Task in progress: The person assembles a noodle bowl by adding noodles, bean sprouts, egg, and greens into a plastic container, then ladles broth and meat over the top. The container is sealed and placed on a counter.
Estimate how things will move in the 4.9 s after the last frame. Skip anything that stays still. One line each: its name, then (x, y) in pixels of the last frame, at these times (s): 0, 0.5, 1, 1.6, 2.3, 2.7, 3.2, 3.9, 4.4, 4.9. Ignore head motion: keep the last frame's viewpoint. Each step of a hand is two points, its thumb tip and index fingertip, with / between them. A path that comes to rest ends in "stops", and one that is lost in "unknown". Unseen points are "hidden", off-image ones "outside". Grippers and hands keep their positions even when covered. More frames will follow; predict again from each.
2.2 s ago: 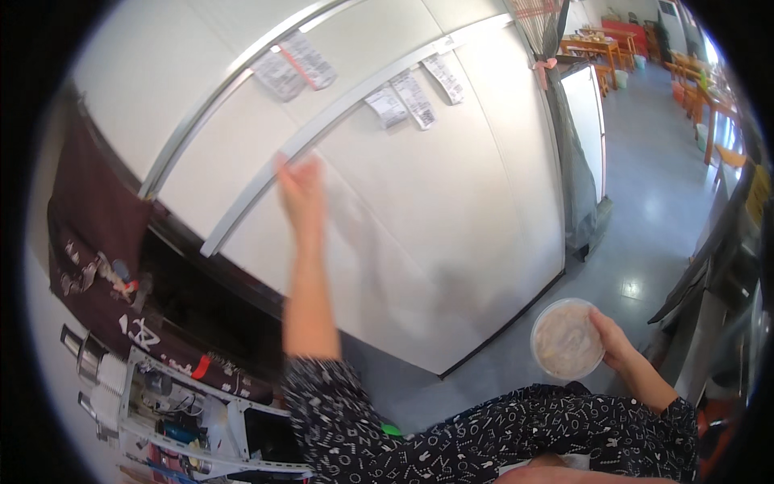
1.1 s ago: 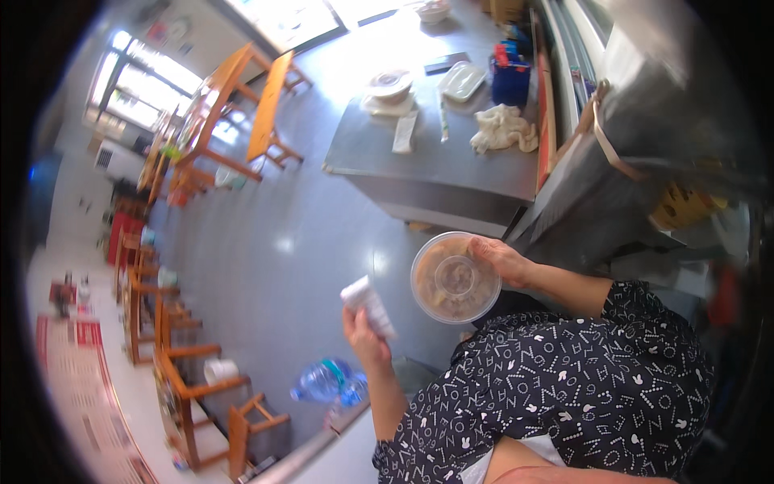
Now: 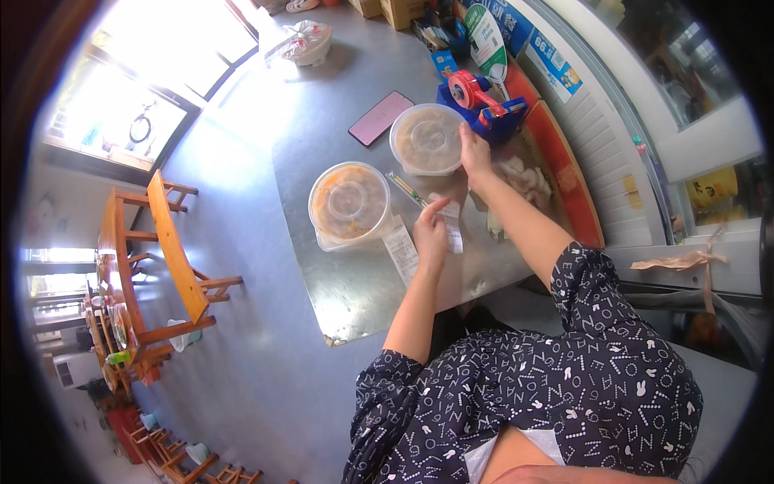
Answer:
round lidded plastic container of brownish noodle soup: (429, 140) (415, 137) (411, 138) (411, 140) (414, 136) (414, 136) hidden hidden hidden hidden
white paper order ticket: (450, 225) (448, 211) (464, 211) (455, 200) (443, 186) (443, 186) hidden hidden hidden hidden
left hand: (440, 218)/(448, 201) (436, 196)/(432, 183) (452, 233)/(455, 205) (437, 197)/(422, 174) (416, 134)/(394, 115) (421, 135)/(396, 115) (486, 221)/(487, 202) (699, 289)/(695, 275) (732, 298)/(735, 293) (742, 273)/(741, 270)
right hand: (460, 121)/(454, 126) (438, 115)/(436, 125) (437, 116)/(432, 131) (434, 119)/(432, 129) (412, 127)/(402, 111) (447, 129)/(437, 116) (584, 318)/(582, 309) (695, 337)/(693, 330) (724, 358)/(722, 354) (754, 336)/(753, 333)

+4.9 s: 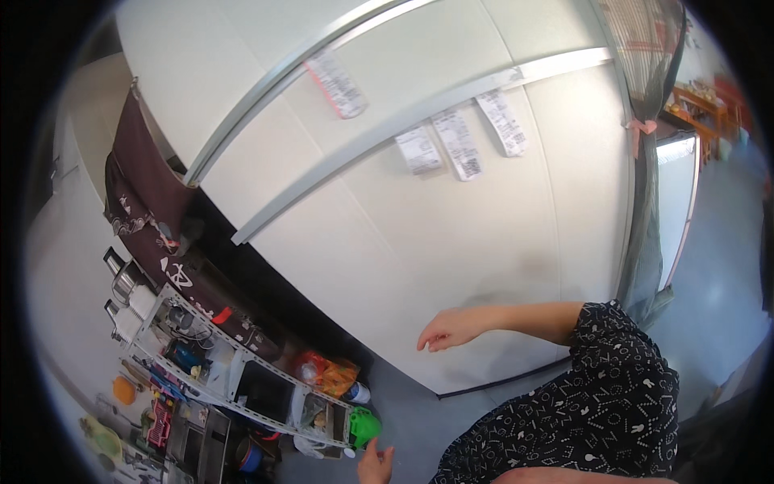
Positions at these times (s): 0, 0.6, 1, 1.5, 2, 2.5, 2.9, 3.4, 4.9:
left hand: (389, 448)/(378, 441) (370, 444)/(360, 435) (359, 460)/(348, 449) outside/(328, 480) outside unknown
right hand: (431, 351)/(421, 349) (369, 181)/(348, 153) (319, 142)/(304, 116) (256, 386)/(239, 374) (265, 436)/(263, 438) outside outside unknown

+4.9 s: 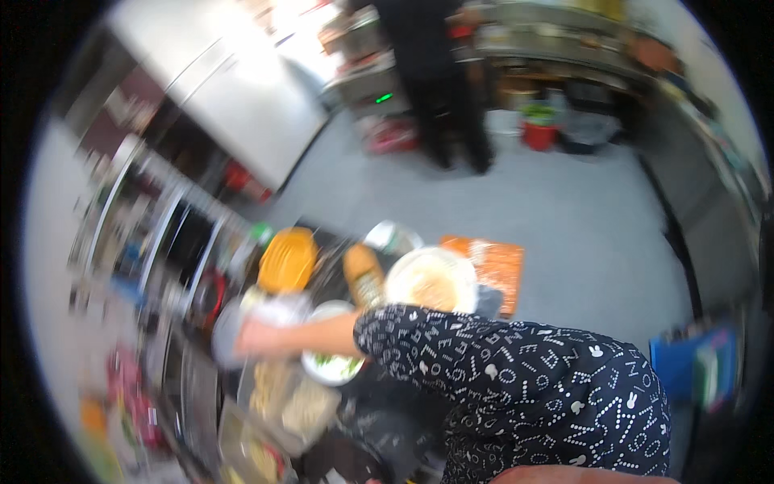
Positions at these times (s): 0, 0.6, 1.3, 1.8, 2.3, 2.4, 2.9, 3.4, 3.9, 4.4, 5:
open clear plastic bowl: (235, 335) outside outside outside outside outside outside outside outside outside (289, 469)
metal tongs: hidden hidden (303, 466) (292, 451) (202, 466) (205, 471) (252, 453) (245, 445) (257, 461) (234, 445) (273, 408)
bunch of bean sprouts: hidden hidden (301, 458) (301, 458) (207, 469) (208, 473) (297, 480) outside (292, 474) (304, 467) (313, 451)
left hand: (374, 405)/(357, 394) outside outside outside outside outside outside outside outside outside outside/(277, 468)
right hand: (247, 356)/(248, 354) (319, 425)/(298, 424) (339, 476)/(296, 451) (304, 447)/(291, 436) (227, 473)/(212, 449) (232, 480)/(216, 458) (260, 440)/(246, 427) (255, 435)/(242, 422) (269, 460)/(241, 445) (238, 429)/(210, 433) (289, 386)/(254, 376)

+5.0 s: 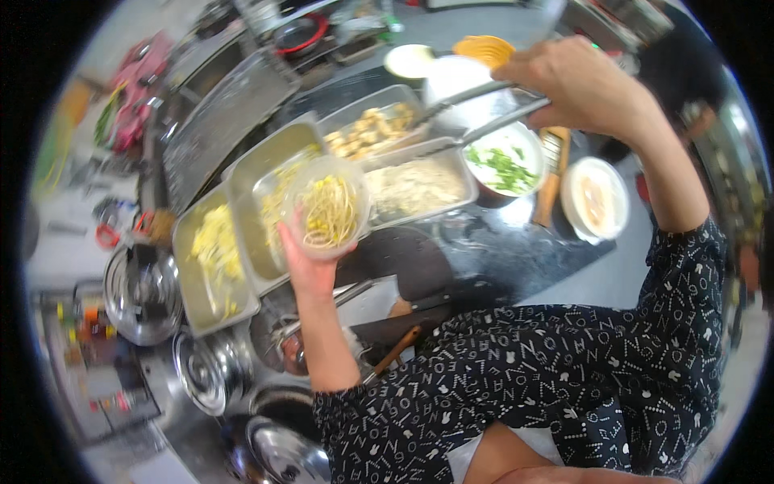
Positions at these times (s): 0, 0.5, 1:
open clear plastic bowl: (327, 207) (389, 204) (447, 203)
metal tongs: (481, 111) (521, 151) (529, 149)
bunch of bean sprouts: (328, 212) (375, 215) (420, 218)
right hand: (530, 112)/(508, 72) (552, 171)/(546, 142) (555, 164)/(550, 148)

